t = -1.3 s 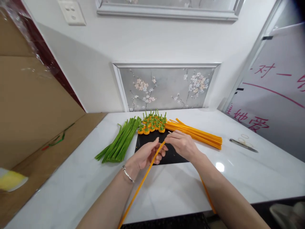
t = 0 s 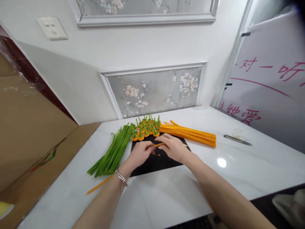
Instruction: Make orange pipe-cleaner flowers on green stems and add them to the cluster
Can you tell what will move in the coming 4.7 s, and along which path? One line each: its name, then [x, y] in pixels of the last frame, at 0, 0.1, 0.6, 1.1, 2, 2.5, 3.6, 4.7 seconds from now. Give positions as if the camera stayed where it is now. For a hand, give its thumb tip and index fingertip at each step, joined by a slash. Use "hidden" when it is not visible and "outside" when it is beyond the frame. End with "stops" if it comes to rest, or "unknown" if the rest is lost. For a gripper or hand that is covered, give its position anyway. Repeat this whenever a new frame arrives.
long orange pipe cleaner: [158, 145] [156, 146] [156, 150] [154, 150] [154, 152] [159, 153] [171, 151] [205, 151]
left hand: [156, 147]/[156, 153] [156, 148]/[155, 155] [153, 150]/[156, 154] [152, 150]/[155, 154] [159, 155]/[159, 149] [156, 153]/[160, 155] [153, 155]/[155, 158] [159, 154]/[159, 157]
right hand: [161, 146]/[156, 143] [160, 147]/[155, 146] [159, 150]/[159, 155] [158, 150]/[156, 153] [161, 148]/[160, 153] [164, 151]/[163, 156] unknown

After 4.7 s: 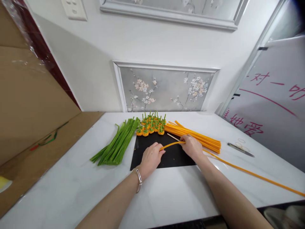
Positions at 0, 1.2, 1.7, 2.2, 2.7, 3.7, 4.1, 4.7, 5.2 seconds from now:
long orange pipe cleaner: [210, 153] [209, 152] [213, 152] [205, 146] [206, 142] [211, 147] [210, 147] [210, 146] [199, 147]
thin wooden stick: [174, 138] [171, 135] [169, 141] [164, 141] [174, 149] [176, 143] [173, 143] [171, 140] [162, 136]
left hand: [163, 150]/[163, 153] [166, 152]/[169, 148] [158, 139]/[158, 135] [161, 140]/[160, 140] [161, 141]/[160, 146] [163, 147]/[160, 148] [166, 155]/[163, 146] [164, 148]/[164, 149] [157, 143]/[159, 146]
right hand: [182, 142]/[181, 141] [178, 140]/[173, 138] [176, 143]/[171, 142] [175, 140]/[169, 140] [175, 136]/[172, 139] [164, 149]/[162, 148] [165, 150]/[162, 148] [165, 144]/[163, 146] [165, 150]/[162, 151]

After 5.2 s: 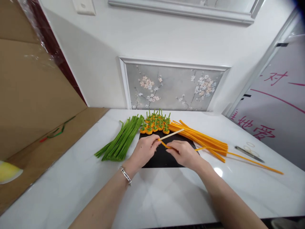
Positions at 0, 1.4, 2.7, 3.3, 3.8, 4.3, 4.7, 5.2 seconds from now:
long orange pipe cleaner: [205, 148] [215, 153] [215, 149] [211, 149] [214, 149] [203, 150] [189, 157] [192, 177]
thin wooden stick: [169, 135] [180, 147] [178, 140] [173, 146] [181, 149] [169, 133] [172, 136] [172, 138]
left hand: [161, 141]/[162, 144] [165, 145]/[167, 147] [163, 142]/[166, 142] [162, 143]/[163, 145] [165, 145]/[169, 145] [157, 139]/[160, 134] [160, 142]/[165, 140] [156, 145]/[162, 147]
right hand: [168, 149]/[165, 149] [170, 146]/[171, 151] [170, 147]/[175, 152] [171, 141]/[169, 141] [172, 143]/[172, 148] [168, 153]/[173, 160] [172, 137]/[170, 139] [170, 136]/[171, 146]

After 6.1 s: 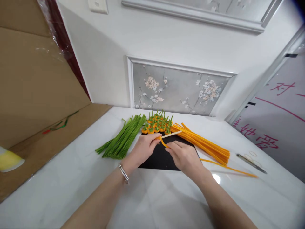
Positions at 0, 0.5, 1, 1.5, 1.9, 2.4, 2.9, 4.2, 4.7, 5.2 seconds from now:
long orange pipe cleaner: [205, 160] [209, 152] [215, 160] [224, 179] [220, 168] [214, 153] [177, 155] [171, 151] [168, 145] [173, 146]
thin wooden stick: [169, 135] [173, 150] [179, 147] [171, 140] [170, 146] [179, 151] [173, 140] [174, 138] [170, 143] [179, 149]
left hand: [159, 139]/[163, 136] [163, 148]/[168, 148] [165, 146]/[171, 143] [159, 141]/[166, 138] [163, 145]/[169, 144] [164, 146]/[172, 145] [161, 141]/[167, 138] [160, 140]/[168, 134] [161, 143]/[168, 141] [164, 146]/[173, 146]
right hand: [168, 147]/[167, 150] [172, 139]/[170, 139] [171, 147]/[172, 153] [169, 155]/[172, 160] [170, 143]/[169, 145] [173, 139]/[175, 143] [170, 157]/[176, 162] [171, 155]/[179, 161] [172, 146]/[173, 149] [175, 140]/[175, 144]

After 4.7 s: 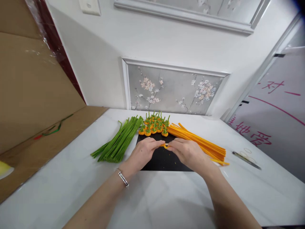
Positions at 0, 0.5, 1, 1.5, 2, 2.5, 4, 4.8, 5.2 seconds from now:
thin wooden stick: [167, 144] [176, 150] [171, 137] [172, 141] [170, 140] [165, 140] [168, 143] [174, 151] [174, 149]
left hand: [159, 144]/[165, 143] [161, 148]/[170, 148] [158, 143]/[164, 137] [160, 148]/[166, 144] [162, 145]/[167, 139] [157, 144]/[161, 143] [160, 145]/[164, 142] [166, 150]/[169, 150] [165, 148]/[169, 146]
right hand: [170, 147]/[170, 151] [172, 141]/[172, 145] [169, 145]/[169, 156] [168, 141]/[168, 155] [166, 147]/[169, 156] [167, 153]/[170, 158] [169, 154]/[174, 161] [171, 140]/[172, 144] [172, 144]/[174, 150]

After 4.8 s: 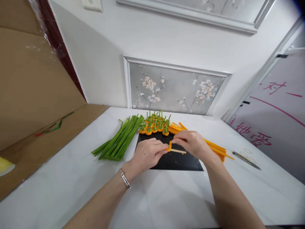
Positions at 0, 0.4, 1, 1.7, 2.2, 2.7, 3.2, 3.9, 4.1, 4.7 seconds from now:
thin wooden stick: [175, 150] [175, 148] [168, 142] [167, 144] [170, 145] [175, 149] [174, 145] [174, 143] [174, 144] [176, 146]
left hand: [167, 149]/[169, 149] [166, 147]/[170, 145] [160, 144]/[163, 143] [165, 147]/[166, 143] [165, 146]/[166, 145] [168, 149]/[169, 145] [167, 147]/[170, 145] [165, 145]/[169, 141] [168, 147]/[172, 142] [169, 147]/[172, 145]
right hand: [172, 139]/[173, 143] [173, 143]/[175, 149] [167, 153]/[175, 160] [170, 143]/[167, 145] [171, 140]/[169, 143] [170, 144]/[172, 149] [170, 147]/[173, 152] [171, 144]/[174, 151] [173, 145]/[174, 151] [174, 148]/[175, 153]

